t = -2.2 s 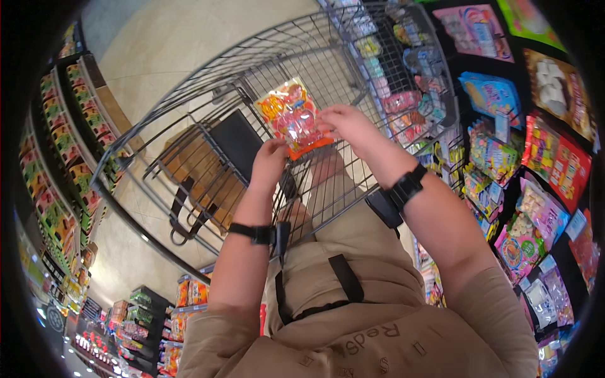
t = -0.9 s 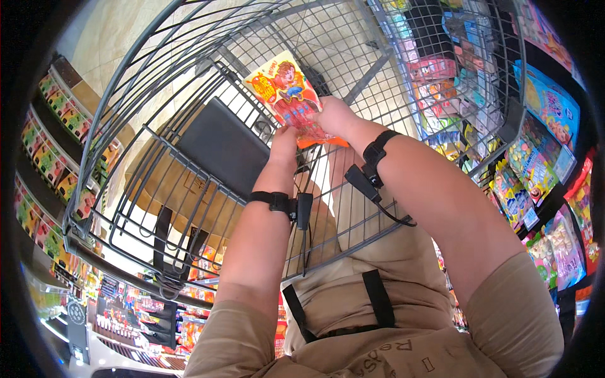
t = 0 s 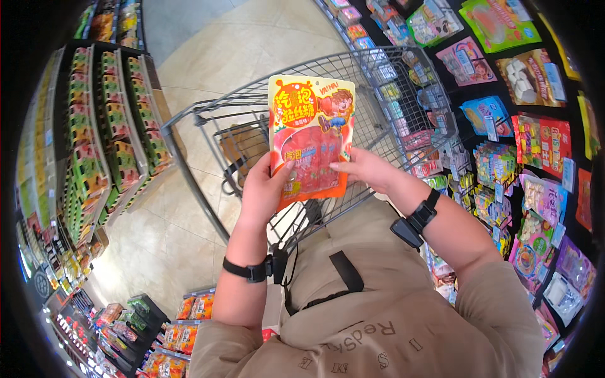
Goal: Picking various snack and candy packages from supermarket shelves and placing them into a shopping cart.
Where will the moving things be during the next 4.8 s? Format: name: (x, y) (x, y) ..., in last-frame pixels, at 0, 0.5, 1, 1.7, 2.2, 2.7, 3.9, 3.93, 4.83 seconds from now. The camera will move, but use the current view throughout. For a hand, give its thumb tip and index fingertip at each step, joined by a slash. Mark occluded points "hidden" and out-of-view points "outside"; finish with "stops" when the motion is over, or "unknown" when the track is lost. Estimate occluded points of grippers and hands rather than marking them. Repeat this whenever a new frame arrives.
orange and cream cartoon candy bag: (310, 140) (302, 331) (460, 369) (539, 312) (566, 284) hidden hidden hidden hidden
left hand: (292, 166)/(291, 156) (285, 289)/(269, 255) (400, 335)/(421, 311) (505, 297)/(522, 275) (533, 267)/(550, 246) (570, 235)/(586, 213) (581, 184)/(584, 178) (582, 184)/(584, 178) (577, 181)/(582, 174)
right hand: (334, 167)/(328, 154) (347, 277)/(338, 252) (434, 330)/(439, 311) (506, 305)/(512, 292) (535, 288)/(537, 273) (566, 266)/(566, 252) (572, 228)/(570, 223) (571, 227)/(569, 223) (556, 258)/(558, 251)

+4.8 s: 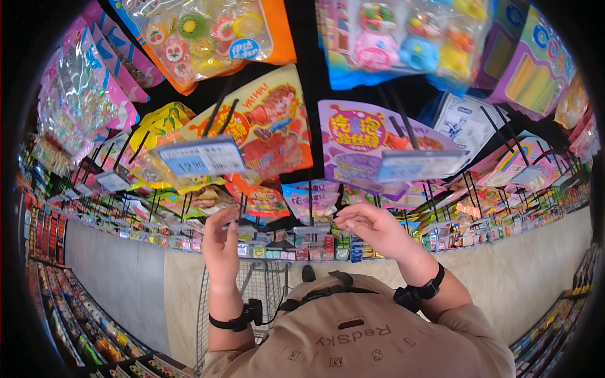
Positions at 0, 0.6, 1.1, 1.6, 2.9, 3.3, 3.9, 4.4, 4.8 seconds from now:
gray wire shopping cart: (251, 293) (251, 293) (251, 293) (241, 321) (257, 319) (267, 307) (291, 314) (332, 318) (349, 329)
left hand: (235, 226)/(229, 211) (243, 323)/(239, 315) (246, 345)/(243, 340) (269, 352)/(266, 347) (296, 346)/(293, 338) (302, 345)/(297, 336) (315, 356)/(310, 346) (360, 360)/(360, 367) (382, 359)/(380, 366)
right hand: (349, 224)/(342, 217) (366, 276)/(359, 277) (384, 306)/(377, 306) (404, 362)/(398, 361) (470, 374)/(467, 373) (491, 374)/(490, 373) (505, 353)/(504, 352) (510, 329)/(507, 328) (521, 315)/(518, 314)

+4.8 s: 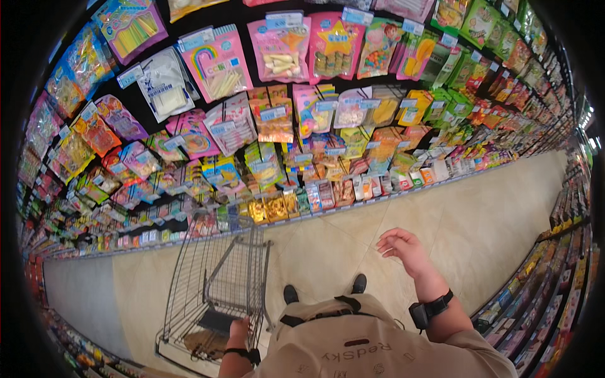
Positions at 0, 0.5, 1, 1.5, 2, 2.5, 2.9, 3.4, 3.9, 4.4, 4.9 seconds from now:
gray wire shopping cart: (219, 288) (230, 285) (249, 282) (272, 276) (276, 273) (271, 272) (268, 262) (268, 267) (272, 271) (275, 271) (279, 279)
left hand: (248, 318)/(250, 327) (260, 311)/(262, 322) (276, 306)/(276, 317) (301, 284)/(308, 299) (310, 277)/(316, 291) (313, 280)/(312, 292) (306, 262)/(298, 254) (308, 265)/(295, 259) (308, 267)/(293, 262) (311, 266)/(296, 263) (315, 272)/(297, 265)
right hand: (390, 241)/(383, 240) (467, 227)/(463, 226) (476, 226)/(472, 225) (478, 216)/(474, 214) (465, 194)/(460, 194) (442, 171)/(437, 171) (428, 162)/(423, 161) (411, 132)/(406, 133) (413, 122)/(409, 123) (415, 119)/(412, 120) (419, 117)/(415, 118)

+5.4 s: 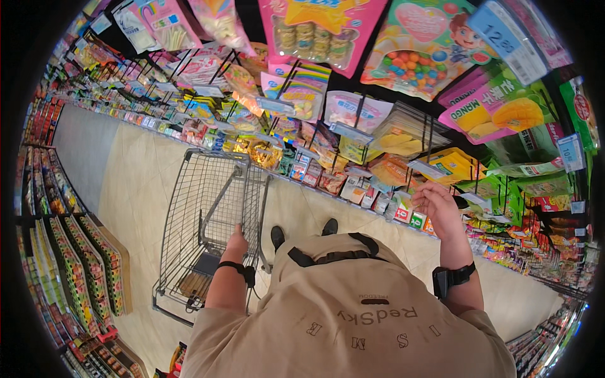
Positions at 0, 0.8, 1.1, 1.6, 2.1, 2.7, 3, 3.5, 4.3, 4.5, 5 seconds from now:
left hand: (241, 241)/(238, 225) (240, 244)/(239, 226) (237, 242)/(238, 226) (241, 242)/(243, 228) (240, 240)/(242, 226) (238, 240)/(237, 221) (226, 206)/(225, 193) (241, 139)/(245, 125) (279, 73)/(276, 48) (277, 75)/(282, 59) (266, 91)/(272, 76)
right hand: (426, 192)/(419, 189) (389, 204)/(381, 202) (386, 206)/(378, 203) (376, 205)/(369, 203) (372, 207)/(365, 205) (377, 208)/(369, 206) (407, 203)/(398, 197) (411, 183)/(402, 173) (356, 94)/(373, 64) (350, 92)/(364, 71) (334, 112)/(339, 92)

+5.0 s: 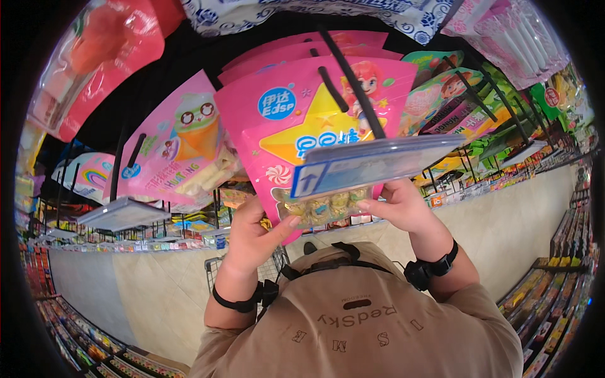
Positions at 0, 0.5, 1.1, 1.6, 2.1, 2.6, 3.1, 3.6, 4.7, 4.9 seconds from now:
pink star candy bag: (320, 144) (324, 185) (356, 248) (367, 276) (335, 334) (292, 373) (288, 346) (289, 312) (283, 306) (283, 306)
gray wire shopping cart: (265, 269) (265, 269) (265, 269) (265, 269) (265, 269) (265, 269) (265, 269) (265, 269) (265, 269) (269, 333)
left hand: (294, 221)/(289, 203) (317, 269)/(308, 246) (369, 303)/(357, 290) (376, 316)/(369, 310) (341, 365)/(336, 355) outside (293, 362)/(297, 360) (299, 328)/(300, 325) (282, 340)/(279, 337) outside
right hand: (362, 208)/(354, 185) (389, 240)/(371, 206) (409, 257)/(389, 245) (405, 262)/(389, 259) (365, 315)/(353, 314) (305, 364)/(303, 361) (289, 336)/(292, 336) (291, 301)/(293, 299) (299, 283)/(301, 280) (304, 282)/(306, 276)

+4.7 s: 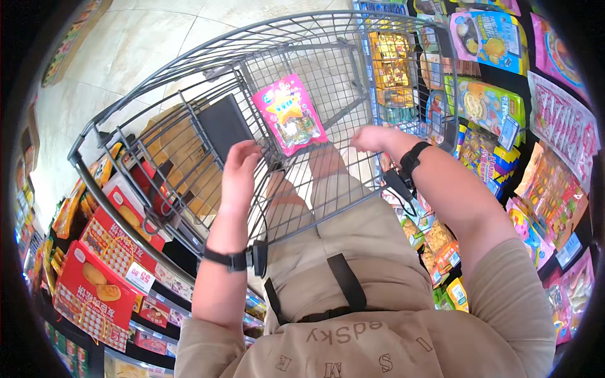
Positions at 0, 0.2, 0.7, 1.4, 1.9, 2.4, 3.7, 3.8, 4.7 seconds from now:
gray wire shopping cart: (274, 128) (270, 129) (267, 131) (264, 140) (254, 137) (273, 111) (399, 217) stops
left hand: (254, 155)/(253, 143) (171, 201)/(159, 183) (139, 207)/(123, 194) (136, 187)/(121, 175) (138, 182)/(128, 172) (141, 165)/(131, 150) (457, 242)/(478, 228) (461, 247)/(482, 233) (557, 308)/(563, 309)
right hand: (353, 150)/(351, 148) (357, 159)/(358, 156) (356, 154)/(358, 154) (347, 170)/(350, 167) (357, 173)/(356, 161) (401, 253)/(397, 242) (435, 306)/(439, 300) (436, 308)/(441, 301) (494, 338)/(506, 334)

